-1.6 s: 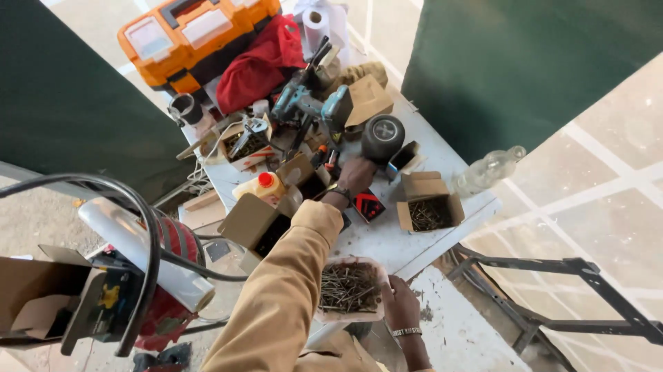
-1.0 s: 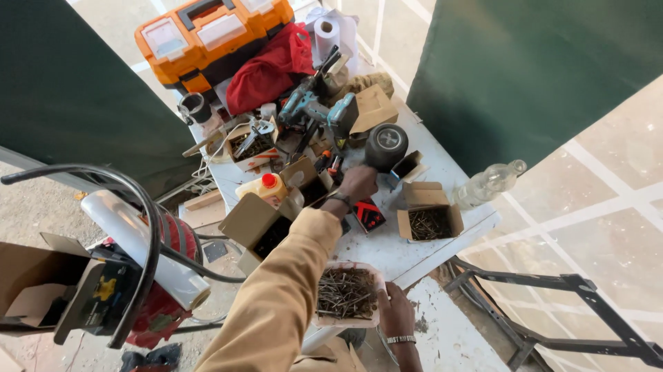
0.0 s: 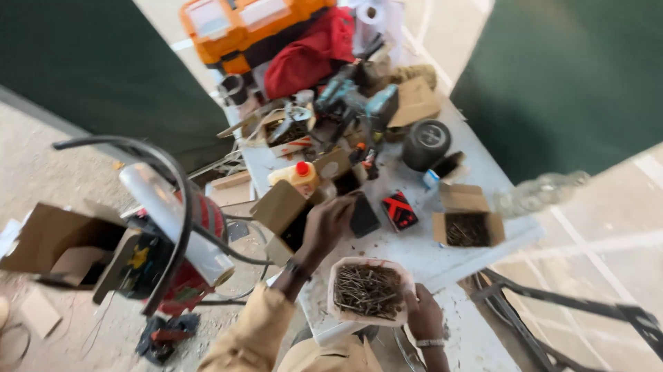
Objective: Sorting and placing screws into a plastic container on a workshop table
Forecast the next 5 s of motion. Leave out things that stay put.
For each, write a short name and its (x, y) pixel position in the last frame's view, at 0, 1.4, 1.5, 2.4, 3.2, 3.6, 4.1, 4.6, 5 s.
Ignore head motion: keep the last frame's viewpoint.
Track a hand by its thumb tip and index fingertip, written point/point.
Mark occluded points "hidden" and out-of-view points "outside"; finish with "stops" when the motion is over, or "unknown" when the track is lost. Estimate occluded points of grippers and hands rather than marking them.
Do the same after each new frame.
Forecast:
small cardboard box with orange-striped white lid: (290, 221) (285, 236) (295, 231) (280, 248) (269, 233) (274, 234) (260, 228) (270, 233) (263, 230)
left hand: (353, 206)/(356, 203) (277, 251)/(272, 256) (280, 249)/(277, 251) (280, 259)/(280, 246) (267, 251)/(276, 235) (273, 246)/(278, 225) (272, 228)/(279, 216) (268, 237)/(273, 214) (246, 224)/(268, 217)
right hand: (408, 290)/(407, 296) (337, 216)/(347, 201) (328, 207)/(343, 187) (302, 281)/(325, 268) (275, 268)/(295, 244) (299, 222)/(331, 209) (283, 243)/(303, 221) (302, 252)/(317, 238) (314, 254)/(321, 242)

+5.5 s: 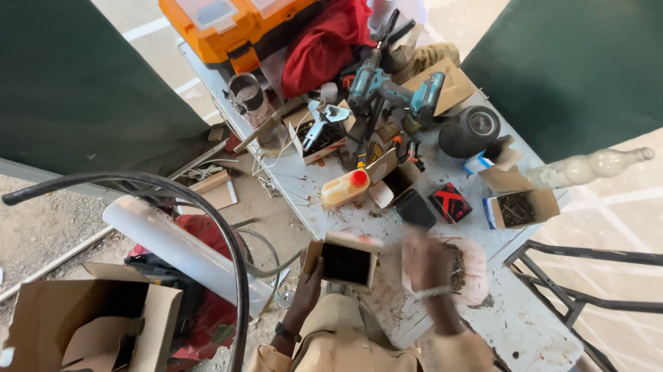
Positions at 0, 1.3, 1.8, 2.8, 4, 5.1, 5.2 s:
small cardboard box with orange-striped white lid: (345, 262) (350, 252) (357, 255) (359, 263) (354, 262) (359, 258) (358, 257)
small black box with red X: (450, 203) (345, 262) (357, 265) hidden hidden hidden hidden
left hand: (321, 258)/(324, 243) (330, 264)/(328, 241) (340, 266)/(343, 243) (362, 280)/(361, 253) stops
right hand: (409, 238)/(409, 236) (351, 285)/(349, 260) (376, 289)/(376, 261) (358, 276)/(363, 269) (357, 288)/(358, 244) (375, 265)/(360, 255) (376, 262)/(361, 255)

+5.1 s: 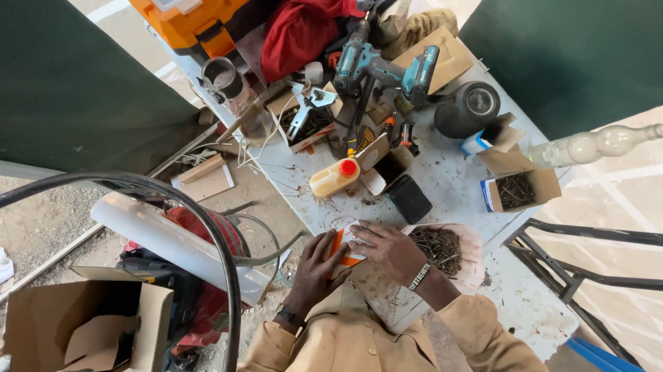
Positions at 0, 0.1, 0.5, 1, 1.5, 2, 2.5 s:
left hand: (352, 269)/(345, 244) (352, 269)/(347, 245) (350, 270)/(345, 246) (335, 269)/(331, 239) (342, 261)/(342, 242) (339, 256)/(319, 226) (305, 218)/(308, 207)
right hand: (364, 255)/(349, 245) (365, 252)/(350, 245) (348, 279)/(356, 249) (328, 282)/(340, 247) (345, 270)/(347, 247) (371, 257)/(374, 231) (329, 269)/(339, 240)

